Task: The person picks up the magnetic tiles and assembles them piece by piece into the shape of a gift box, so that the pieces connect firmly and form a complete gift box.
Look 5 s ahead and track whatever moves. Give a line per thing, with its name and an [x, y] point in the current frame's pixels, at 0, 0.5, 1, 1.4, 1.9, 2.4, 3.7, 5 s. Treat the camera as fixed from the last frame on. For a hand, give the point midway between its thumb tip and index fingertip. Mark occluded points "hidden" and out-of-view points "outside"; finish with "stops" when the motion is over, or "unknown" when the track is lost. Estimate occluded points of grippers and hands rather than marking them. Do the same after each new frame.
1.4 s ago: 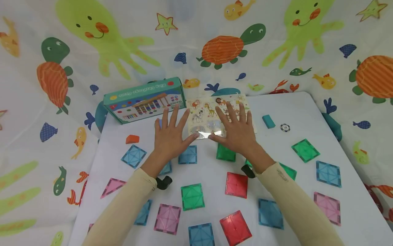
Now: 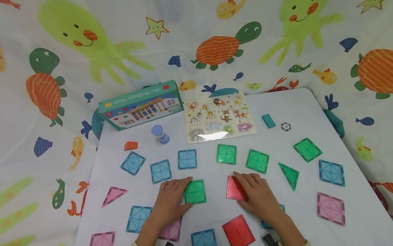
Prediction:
red square magnetic tile: [237, 188] [219, 189] [221, 189] [221, 189] [221, 189] [221, 189] [220, 188] [217, 186]
green square magnetic tile: [226, 154] [226, 154] [226, 154] [223, 154] [217, 163] [217, 167] stops
blue square magnetic tile: [187, 159] [187, 159] [187, 159] [187, 159] [187, 159] [187, 159] [198, 169] [197, 169]
green square magnetic tile: [257, 161] [257, 161] [257, 161] [257, 161] [257, 161] [257, 161] [257, 161] [237, 164]
right hand: [233, 190] [216, 188] [225, 161] [220, 152] [213, 160] [212, 170] [214, 184] [236, 163]

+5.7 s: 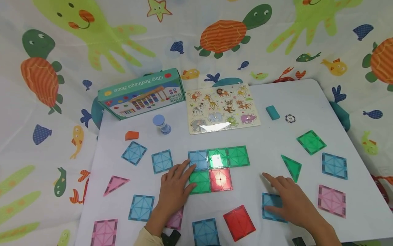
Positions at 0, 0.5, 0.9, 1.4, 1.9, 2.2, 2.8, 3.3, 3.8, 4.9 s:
blue square magnetic tile: [274, 207] [273, 199] [249, 181] [240, 177] stops
red square magnetic tile: [239, 223] [239, 223] [239, 223] [239, 223] [238, 223] [246, 215] [270, 184] [261, 173] stops
green square magnetic tile: [311, 142] [311, 142] [311, 142] [311, 142] [311, 142] [311, 142] [311, 142] [311, 142] [309, 141] [256, 153]
right hand: [260, 194] [267, 198] [250, 180] [240, 179] [229, 222] [243, 217] [269, 185] [263, 170] [309, 140] [251, 152]

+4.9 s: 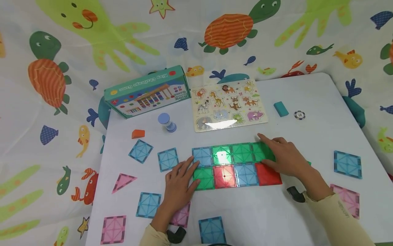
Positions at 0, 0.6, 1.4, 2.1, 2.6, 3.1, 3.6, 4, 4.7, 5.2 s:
green square magnetic tile: [204, 178] [200, 185] [200, 189] stops
red square magnetic tile: [225, 176] [221, 184] stops
green square magnetic tile: [222, 155] [220, 161] stops
blue square magnetic tile: [202, 157] [199, 162] [199, 166] stops
green square magnetic tile: [243, 153] [240, 161] stops
blue square magnetic tile: [247, 175] [243, 183] stops
red square magnetic tile: [269, 174] [264, 183] stops
green square magnetic tile: [263, 152] [260, 160] stops
blue square magnetic tile: [168, 159] [168, 159] [168, 161] [175, 154] [209, 142] [214, 144] stops
pink square magnetic tile: [346, 200] [346, 200] [346, 200] [346, 200] [346, 200] [346, 200] [346, 200] [346, 200] [342, 198] [326, 172]
right hand: [258, 151] [253, 172] [254, 172] [252, 170] [252, 170] [252, 170] [252, 170] [268, 171] [336, 196] [317, 168]

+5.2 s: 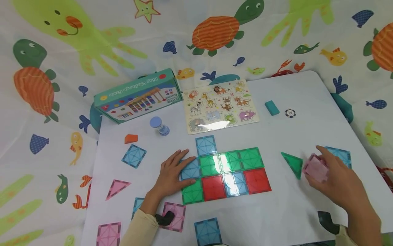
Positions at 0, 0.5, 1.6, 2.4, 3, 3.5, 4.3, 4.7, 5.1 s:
pink square magnetic tile: [316, 169] [239, 139] [224, 142] stops
blue square magnetic tile: [208, 232] [208, 232] [208, 232] [207, 232] [216, 219] [218, 216] [218, 212] stops
blue square magnetic tile: [341, 156] [341, 156] [341, 156] [341, 156] [341, 156] [341, 156] [341, 156] [333, 158] [333, 168]
right hand: [308, 165] [230, 138] [214, 142] [209, 239] [219, 227] [220, 215] [231, 202] [325, 154] [330, 164]

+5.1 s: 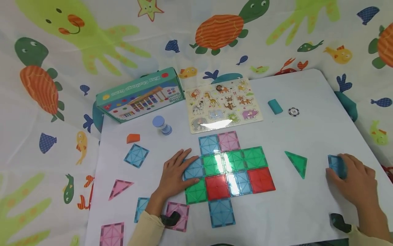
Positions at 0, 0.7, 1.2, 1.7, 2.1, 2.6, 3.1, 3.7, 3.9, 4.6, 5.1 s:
red square magnetic tile: [262, 180] [262, 180] [262, 180] [262, 180] [262, 180] [260, 180] [260, 179] [257, 180] [255, 181] [252, 178] [252, 178]
green square magnetic tile: [255, 158] [255, 158] [255, 158] [255, 158] [255, 158] [255, 158] [255, 157] [253, 156] [251, 156] [247, 156] [246, 157]
blue square magnetic tile: [338, 167] [307, 208] [258, 213] [244, 207] stops
right hand: [335, 164] [299, 207] [254, 218] [238, 218] [242, 206] [266, 172] [262, 170] [251, 164] [249, 166] [245, 167] [245, 169]

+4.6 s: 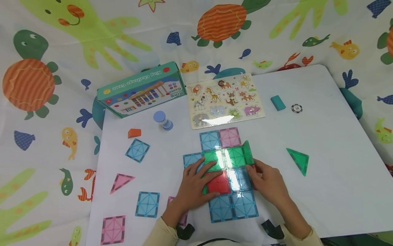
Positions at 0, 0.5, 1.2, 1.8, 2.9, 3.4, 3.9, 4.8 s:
right hand: [246, 164] [246, 166] [250, 168] [249, 171] [241, 170] [249, 179] stops

